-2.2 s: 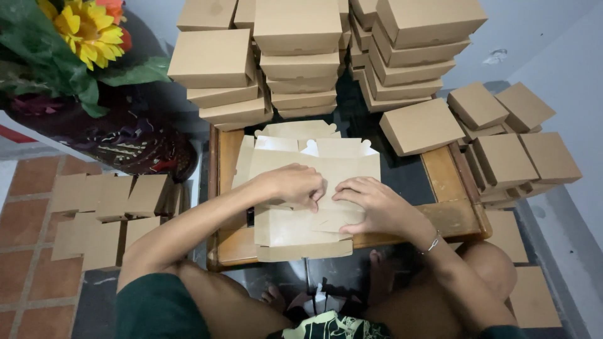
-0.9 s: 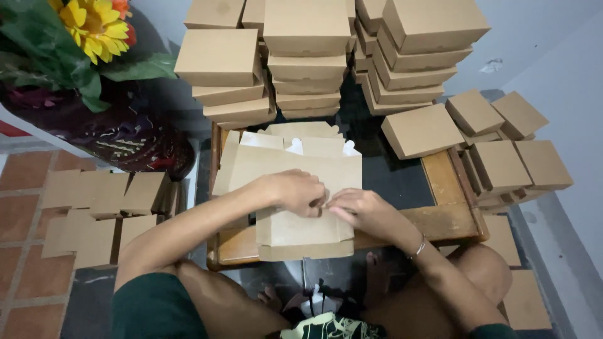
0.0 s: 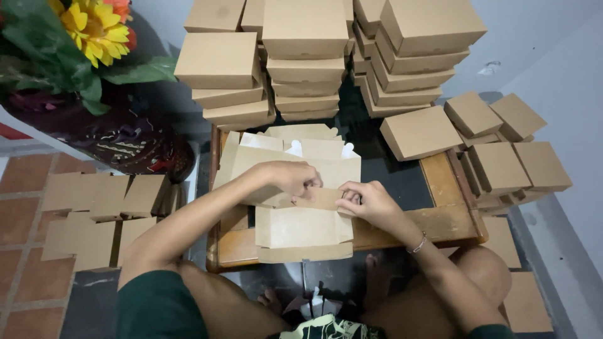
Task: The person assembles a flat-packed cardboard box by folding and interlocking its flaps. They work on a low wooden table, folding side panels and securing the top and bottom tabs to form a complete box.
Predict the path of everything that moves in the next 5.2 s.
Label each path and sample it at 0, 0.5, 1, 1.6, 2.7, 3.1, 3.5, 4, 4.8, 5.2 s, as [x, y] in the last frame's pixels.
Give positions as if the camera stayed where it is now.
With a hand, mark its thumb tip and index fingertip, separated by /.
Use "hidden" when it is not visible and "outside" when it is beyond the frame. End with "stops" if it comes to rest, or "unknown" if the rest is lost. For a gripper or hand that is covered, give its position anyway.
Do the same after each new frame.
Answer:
left hand: [310, 197]/[310, 195] [303, 198]/[305, 191] [305, 195]/[305, 184] [304, 195]/[302, 185] [305, 193]/[292, 179] [304, 192]/[292, 180] [305, 191]/[293, 182] [305, 192]/[293, 182] [304, 192]/[291, 184] [306, 193]/[305, 177]
right hand: [339, 203]/[338, 197] [335, 209]/[337, 193] [333, 208]/[338, 190] [332, 209]/[337, 192] [324, 207]/[337, 187] [306, 206]/[314, 182] [305, 206]/[312, 183] [295, 207]/[308, 187] [315, 216]/[335, 192] [326, 217]/[347, 195]

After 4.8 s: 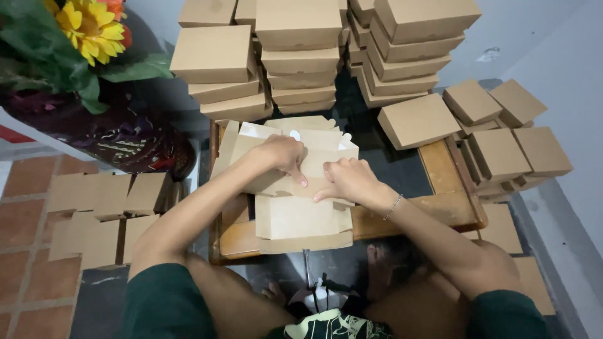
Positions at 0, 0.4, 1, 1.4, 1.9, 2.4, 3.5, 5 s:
flat brown cardboard box blank: [286, 164] [285, 166] [284, 171] [274, 167] [268, 165] [268, 163] stops
left hand: [305, 183]/[291, 175] [306, 184]/[305, 168] [331, 193]/[338, 181] [323, 189]/[327, 184] [319, 186]/[319, 181] [316, 196]/[311, 193] [325, 196]/[320, 191] [328, 197]/[321, 194]
right hand: [316, 205]/[335, 181] [327, 206]/[347, 184] [348, 235]/[362, 204] [339, 224]/[353, 200] [329, 219]/[340, 196] [326, 195]/[325, 190] [338, 200]/[347, 201] [344, 212]/[344, 209]

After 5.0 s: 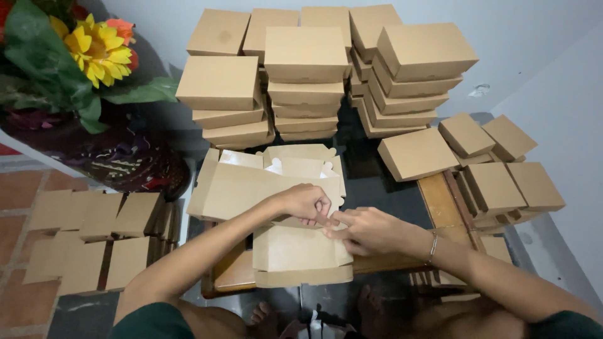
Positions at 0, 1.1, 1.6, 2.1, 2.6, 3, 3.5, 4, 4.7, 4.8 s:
flat brown cardboard box blank: [265, 190] [264, 195] [264, 194] [264, 195] [265, 196] [266, 199] [266, 203] [316, 140] [324, 143] [321, 140]
left hand: [329, 228]/[322, 224] [330, 228]/[322, 225] [331, 227]/[322, 224] [329, 225]/[321, 224] [308, 201]/[311, 185] [302, 196]/[308, 157] [295, 171]/[300, 160] [282, 114]/[281, 88] [280, 133]/[269, 123] [276, 149]/[270, 142]
right hand: [345, 245]/[346, 241] [339, 255]/[353, 246] [334, 253]/[350, 240] [346, 245]/[353, 245] [349, 248]/[357, 247] [352, 248]/[359, 248] [346, 238]/[366, 240] [340, 254]/[337, 209] [375, 179]/[390, 188] [384, 167]/[395, 181]

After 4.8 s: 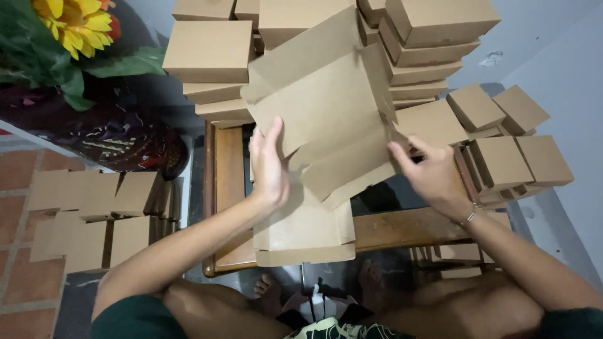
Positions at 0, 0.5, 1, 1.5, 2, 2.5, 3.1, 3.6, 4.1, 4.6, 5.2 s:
flat brown cardboard box blank: [322, 115] [373, 183] [376, 205] stops
left hand: [274, 126]/[268, 119] [335, 200]/[355, 223] [342, 259]/[313, 260] [300, 216]/[302, 205] [303, 206]/[303, 202] [298, 204]/[301, 202] [302, 208]/[299, 201] [302, 208]/[293, 198] stops
right hand: [389, 144]/[400, 158] [403, 146]/[407, 152] [376, 179]/[393, 164] [325, 245]/[313, 221] [322, 246]/[305, 218] [319, 253]/[303, 215] [320, 253]/[308, 216] [323, 251]/[313, 218] [322, 249]/[311, 218] [313, 238]/[296, 213] [315, 231]/[308, 217]

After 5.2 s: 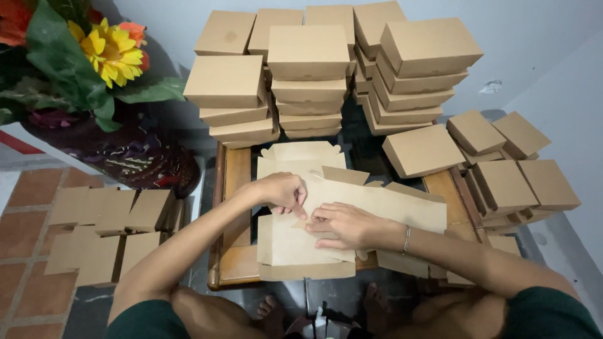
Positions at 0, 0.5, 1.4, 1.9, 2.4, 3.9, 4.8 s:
flat brown cardboard box blank: [372, 218] [371, 215] [373, 216] [372, 220] [370, 219] [368, 220] [350, 213]
left hand: [303, 222]/[297, 214] [307, 209]/[300, 210] [314, 203]/[295, 207] [304, 218]/[297, 215] [302, 219]/[300, 208] [336, 182]/[340, 186] [314, 182]/[317, 176]
right hand: [315, 245]/[310, 232] [313, 236]/[308, 227] [317, 237]/[319, 227] [314, 245]/[310, 227] [312, 243]/[302, 230] [330, 251]/[323, 234] [329, 256]/[327, 239]

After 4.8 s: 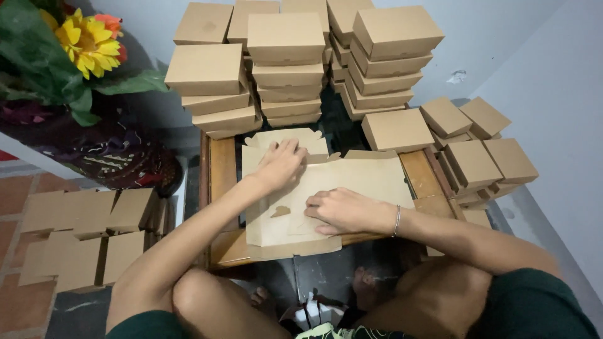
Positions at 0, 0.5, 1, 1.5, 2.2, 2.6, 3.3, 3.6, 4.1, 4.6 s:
flat brown cardboard box blank: [335, 191] [337, 192] [337, 193] [336, 193] [336, 193] [336, 193] [334, 188] [325, 185] [321, 182] [319, 181]
left hand: [301, 165]/[302, 159] [303, 204]/[304, 196] [293, 243]/[309, 196] [295, 235]/[305, 204] [303, 231]/[299, 221] [300, 229]/[299, 220] [301, 209]/[297, 207] [291, 202]/[286, 199] [287, 201]/[282, 199] [287, 199]/[277, 196]
right hand: [318, 231]/[316, 216] [322, 235]/[315, 218] [326, 238]/[319, 221] [321, 238]/[319, 221] [323, 233]/[326, 223] [320, 228]/[329, 223] [321, 206]/[321, 203] [319, 204]/[320, 198] [318, 197]/[322, 194] [314, 202]/[322, 200]

